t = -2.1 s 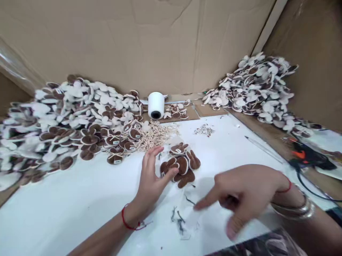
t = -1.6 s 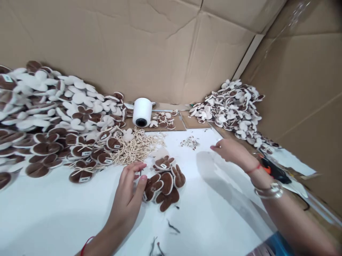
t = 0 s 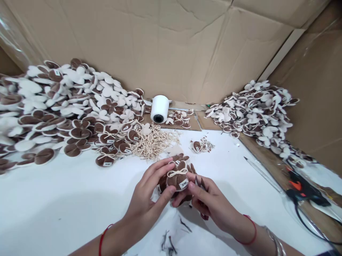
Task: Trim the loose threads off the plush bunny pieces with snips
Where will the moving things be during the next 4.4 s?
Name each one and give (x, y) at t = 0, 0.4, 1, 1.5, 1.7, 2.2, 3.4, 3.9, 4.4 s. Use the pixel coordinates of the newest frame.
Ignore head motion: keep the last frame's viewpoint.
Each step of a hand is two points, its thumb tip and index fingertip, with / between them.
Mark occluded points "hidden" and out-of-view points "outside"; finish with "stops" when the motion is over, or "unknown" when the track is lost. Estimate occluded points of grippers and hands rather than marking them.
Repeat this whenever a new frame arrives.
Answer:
red thread snips: (202, 196) (202, 200) (202, 202) (201, 203) (202, 203) (201, 201) (197, 198) (202, 197) (205, 196)
brown and white plush bunny with bow: (178, 177) (179, 179) (178, 179) (177, 182) (177, 180) (178, 182) (185, 208) (177, 182) (183, 177)
left hand: (171, 186)/(176, 168) (178, 193)/(172, 165) (182, 197)/(171, 161) (181, 195)/(175, 165) (179, 192)/(173, 162) (175, 191)/(174, 164) (193, 227)/(191, 193) (185, 199)/(173, 167) (173, 182)/(172, 161)
right hand: (186, 180)/(180, 190) (188, 179)/(182, 190) (191, 175)/(182, 187) (190, 177)/(181, 195) (190, 176)/(182, 194) (183, 185)/(187, 195) (188, 210)/(186, 207) (185, 197)/(186, 201) (186, 180)/(192, 192)

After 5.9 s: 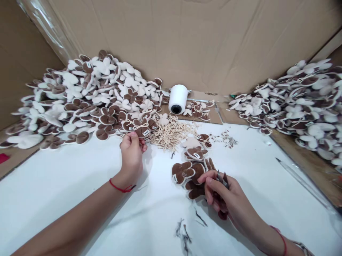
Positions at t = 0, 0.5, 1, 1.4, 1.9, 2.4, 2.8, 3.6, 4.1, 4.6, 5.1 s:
red thread snips: (223, 193) (224, 191) (216, 141) (225, 136) (282, 150) (223, 187) (226, 187) (223, 183) (226, 198) (251, 177) (226, 188)
brown and white plush bunny with bow: (142, 132) (133, 148) stops
brown and white plush bunny: (204, 140) (204, 140) (204, 138) (214, 126) (272, 129) (194, 180) (199, 179) (197, 178) (203, 201) (234, 191) (195, 179)
cream string bow: (205, 140) (205, 140) (205, 139) (214, 131) (272, 133) (199, 181) (201, 179) (199, 178) (196, 191) (166, 139) hidden
left hand: (139, 129)/(140, 127) (133, 128)/(133, 127) (167, 149)/(169, 147) (160, 149)/(162, 150) (148, 145)/(151, 138) (200, 189)/(202, 172) (197, 187)/(201, 175) (191, 182)/(194, 177) (205, 195)/(192, 215) (163, 138)/(164, 142) (191, 179)/(198, 167)
right hand: (203, 176)/(199, 184) (204, 175)/(200, 183) (206, 140)/(209, 141) (212, 135)/(219, 142) (261, 139)/(280, 150) (199, 178)/(203, 176) (199, 175)/(197, 172) (196, 185)/(203, 176) (205, 204)/(215, 192) (250, 188)/(243, 181) (204, 178)/(200, 177)

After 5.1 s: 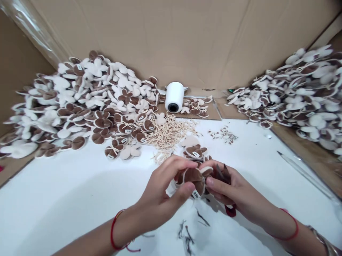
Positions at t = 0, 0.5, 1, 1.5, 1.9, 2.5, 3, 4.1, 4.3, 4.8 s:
red thread snips: (227, 187) (236, 186) (230, 193) (228, 185) (216, 202) (216, 204) (214, 204) (223, 203) (221, 184) (220, 188)
brown and white plush bunny: (194, 181) (200, 180) (200, 188) (198, 190) (192, 182) (193, 183) (195, 185) (196, 184) (195, 184) (199, 186)
left hand: (190, 180)/(197, 168) (187, 182)/(203, 167) (192, 185)/(211, 173) (193, 191)/(196, 193) (190, 188)/(190, 201) (192, 190)/(192, 197) (194, 191)/(192, 200) (191, 187)/(191, 190) (198, 191)/(191, 188) (199, 186)/(191, 199)
right hand: (204, 178)/(200, 177) (229, 160)/(226, 177) (221, 167)/(220, 187) (223, 173)/(198, 162) (209, 187)/(184, 173) (206, 189)/(184, 175) (202, 190)/(183, 174) (208, 186)/(189, 169) (200, 191)/(207, 192) (199, 192)/(210, 199)

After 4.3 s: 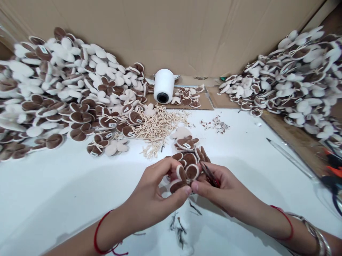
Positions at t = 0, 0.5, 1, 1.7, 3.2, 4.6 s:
red thread snips: (211, 176) (209, 180) (212, 181) (210, 177) (214, 181) (214, 209)
brown and white plush bunny: (184, 178) (188, 180) (192, 190) (188, 184) (191, 184) (180, 185)
left hand: (187, 186)/(179, 183) (188, 180)/(180, 194) (194, 185)/(184, 200) (196, 184)/(185, 194) (190, 191)/(192, 175) (185, 187)/(172, 206)
right hand: (188, 186)/(196, 185) (188, 185)/(200, 192) (189, 192)/(202, 196) (186, 191)/(202, 188) (197, 172)/(198, 186) (193, 185)/(208, 218)

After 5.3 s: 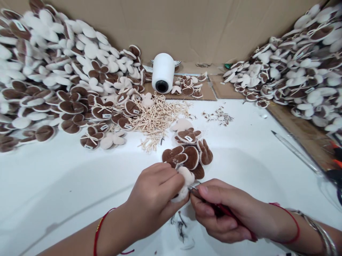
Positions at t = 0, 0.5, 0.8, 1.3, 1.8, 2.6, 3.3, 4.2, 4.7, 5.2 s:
red thread snips: (219, 209) (218, 210) (219, 212) (221, 211) (221, 212) (220, 212) (217, 209) (216, 167) (218, 182) (219, 170)
brown and white plush bunny: (183, 183) (184, 186) (184, 187) (185, 188) (184, 188) (186, 190) (185, 188) (193, 170) (194, 177) (192, 172)
left hand: (188, 184)/(176, 204) (188, 186)/(178, 205) (187, 187)/(175, 207) (188, 187)/(177, 207) (186, 188)/(176, 205) (185, 188)/(176, 209) (183, 187)/(173, 208) (193, 186)/(180, 161) (187, 171)/(184, 184) (185, 163)/(182, 177)
right hand: (195, 185)/(213, 217) (194, 188)/(213, 220) (194, 190)/(215, 222) (196, 188)/(216, 221) (195, 190)/(217, 224) (194, 192)/(217, 223) (191, 191)/(217, 223) (189, 179)/(204, 179) (190, 190)/(206, 193) (192, 181)/(200, 179)

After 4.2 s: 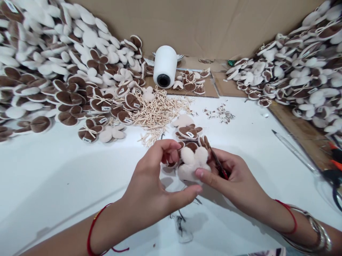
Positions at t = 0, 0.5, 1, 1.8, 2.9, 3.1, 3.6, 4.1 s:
red thread snips: (217, 163) (219, 178) (221, 167) (217, 172) (219, 164) (220, 164) (220, 168) (213, 169)
brown and white plush bunny: (193, 166) (195, 173) (193, 167) (193, 169) (195, 171) (198, 174) (200, 174) (196, 177)
left hand: (193, 182)/(182, 156) (187, 167)/(184, 179) (187, 158)/(182, 172) (192, 164)/(185, 180) (180, 160)/(179, 170) (184, 170)/(188, 170) (191, 178)/(193, 179) (184, 175)/(187, 183)
right hand: (190, 175)/(205, 174) (190, 185)/(206, 189) (192, 176)/(200, 174) (188, 184)/(193, 176) (199, 169)/(212, 180) (198, 168)/(209, 180) (194, 174)/(201, 184) (191, 175)/(197, 184)

